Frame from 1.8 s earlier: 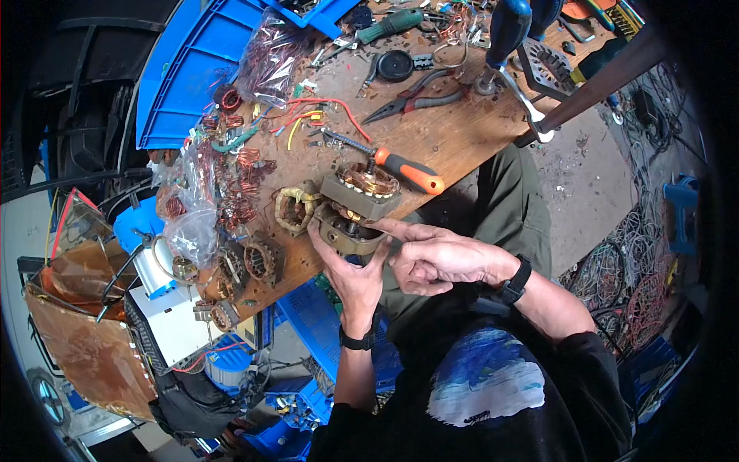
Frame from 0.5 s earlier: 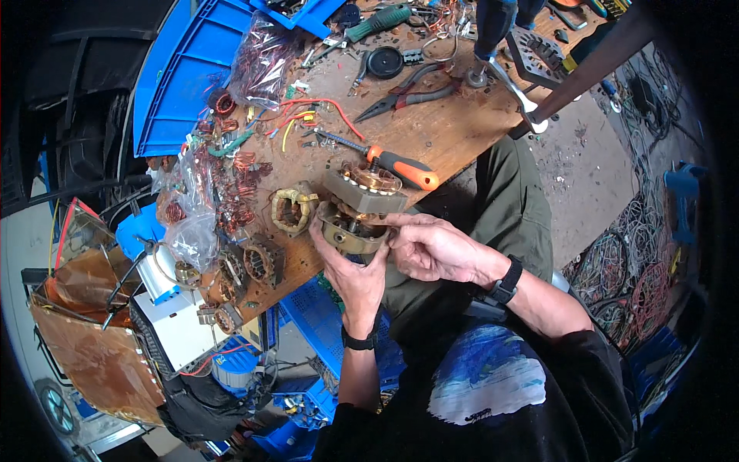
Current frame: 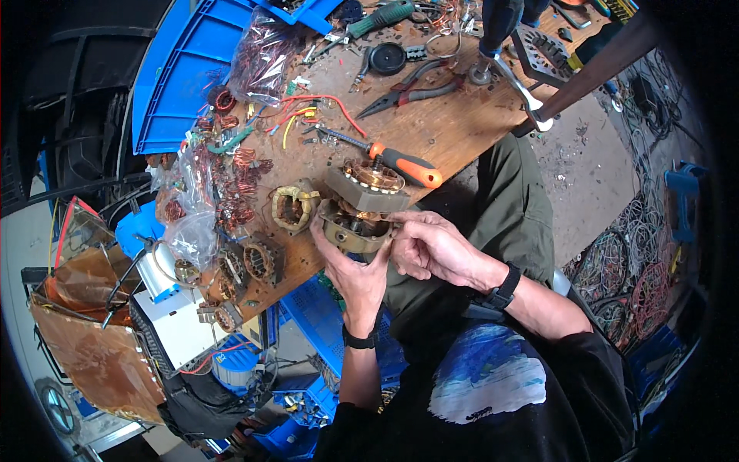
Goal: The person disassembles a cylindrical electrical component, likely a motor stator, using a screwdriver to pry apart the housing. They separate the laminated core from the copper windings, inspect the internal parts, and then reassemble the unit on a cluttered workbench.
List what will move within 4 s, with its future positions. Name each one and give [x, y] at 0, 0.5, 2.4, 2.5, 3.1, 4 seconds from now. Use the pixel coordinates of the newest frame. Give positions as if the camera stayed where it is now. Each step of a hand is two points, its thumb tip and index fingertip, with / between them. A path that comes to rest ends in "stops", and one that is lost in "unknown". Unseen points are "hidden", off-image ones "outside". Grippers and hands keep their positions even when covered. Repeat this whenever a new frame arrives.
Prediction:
right hand: [402, 229]/[385, 235] [398, 230]/[388, 232] [399, 221]/[384, 235] [399, 220]/[384, 235] [389, 218]/[386, 234] [387, 218]/[388, 241]

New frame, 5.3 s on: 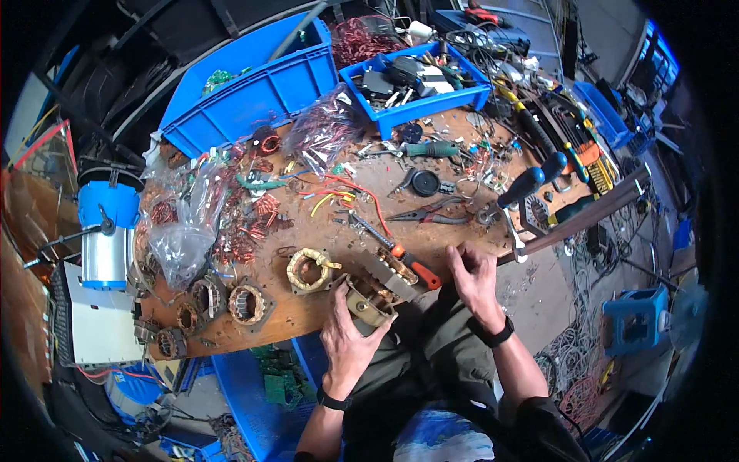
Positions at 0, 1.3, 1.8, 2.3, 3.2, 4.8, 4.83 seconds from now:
left hand: [392, 316]/[344, 281] [397, 311]/[346, 275] [388, 313]/[332, 281] [382, 319]/[323, 282] [375, 319]/[327, 285] [381, 319]/[329, 280] [380, 319]/[328, 279]
right hand: [448, 249]/[456, 265] [450, 236]/[457, 248] [395, 261]/[389, 242] [391, 288]/[382, 239] [395, 312]/[381, 250] [396, 312]/[381, 243] [396, 312]/[381, 243]

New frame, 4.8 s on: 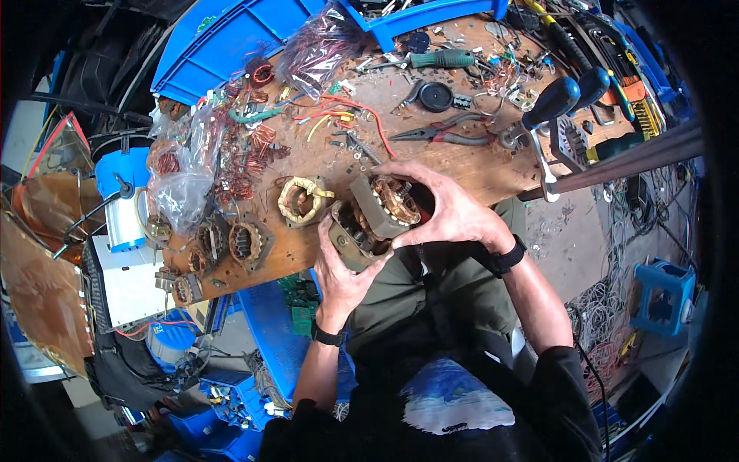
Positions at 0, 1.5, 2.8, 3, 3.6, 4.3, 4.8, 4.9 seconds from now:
left hand: [388, 254]/[324, 210] [387, 254]/[322, 212] [387, 255]/[325, 214] [387, 255]/[324, 214] [386, 255]/[322, 212] [361, 252]/[343, 232] stops

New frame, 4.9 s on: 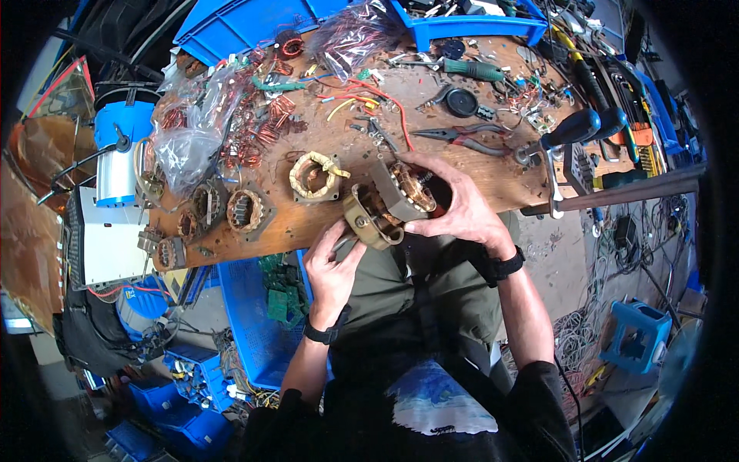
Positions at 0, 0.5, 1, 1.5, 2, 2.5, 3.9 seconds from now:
electric motor with brass housing and copper windings: [388, 203] [382, 202] [388, 202] [383, 205] [386, 205] [394, 200] [451, 162]
left hand: [359, 242]/[345, 217] [352, 242]/[336, 221] [374, 265]/[313, 210] [387, 249]/[332, 193] [388, 244]/[337, 189] [356, 246]/[349, 231] [435, 183]/[436, 161]
right hand: [408, 231]/[404, 156] [405, 232]/[399, 159] [402, 234]/[397, 159] [408, 231]/[400, 157] [407, 229]/[401, 156] [403, 230]/[406, 152] [474, 144]/[437, 134]

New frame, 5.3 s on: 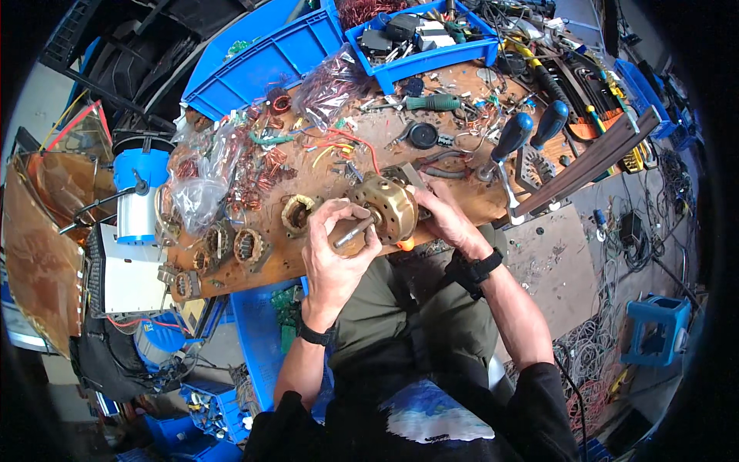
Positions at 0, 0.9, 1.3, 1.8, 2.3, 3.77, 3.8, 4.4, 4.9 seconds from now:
left hand: [370, 229]/[339, 199] [369, 232]/[341, 211] [371, 229]/[348, 208] [375, 226]/[341, 201] [375, 229]/[344, 197] [373, 232]/[353, 211] [372, 232]/[354, 211] [371, 231]/[354, 209] [367, 233]/[361, 220]

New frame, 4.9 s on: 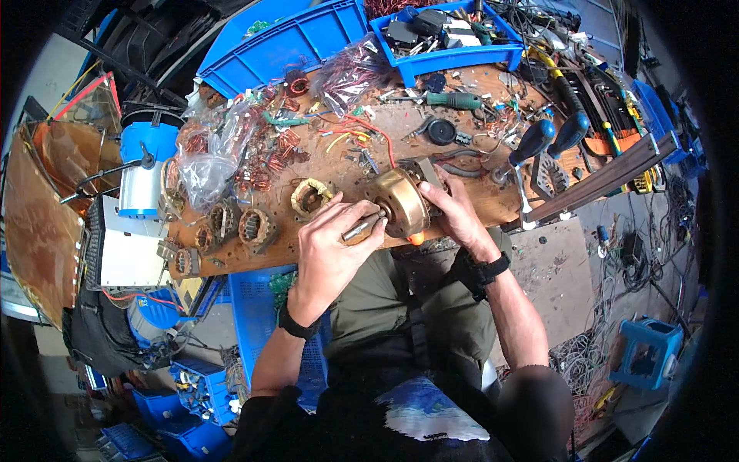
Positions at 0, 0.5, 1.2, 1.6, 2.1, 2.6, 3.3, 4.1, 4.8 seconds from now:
electric motor with brass housing and copper windings: [405, 198] [403, 200] [401, 203] [407, 187] [408, 192] [411, 169] [400, 170] [401, 176] [399, 168]
small dark piece of debris: hidden hidden [373, 224] [295, 254] [329, 251] [341, 240] [434, 276] hidden hidden
left hand: [378, 224]/[373, 209] [371, 229]/[365, 211] [369, 235]/[365, 219] [300, 261]/[293, 248] [331, 262]/[313, 248] [335, 249]/[335, 239] [424, 284]/[420, 268] [390, 206]/[368, 174] [412, 195]/[378, 149]
right hand: [423, 185]/[420, 169] [419, 189]/[418, 169] [419, 189]/[413, 173] [427, 172]/[422, 158] [418, 184]/[430, 159] [436, 161]/[445, 139] [440, 289]/[439, 277] unknown

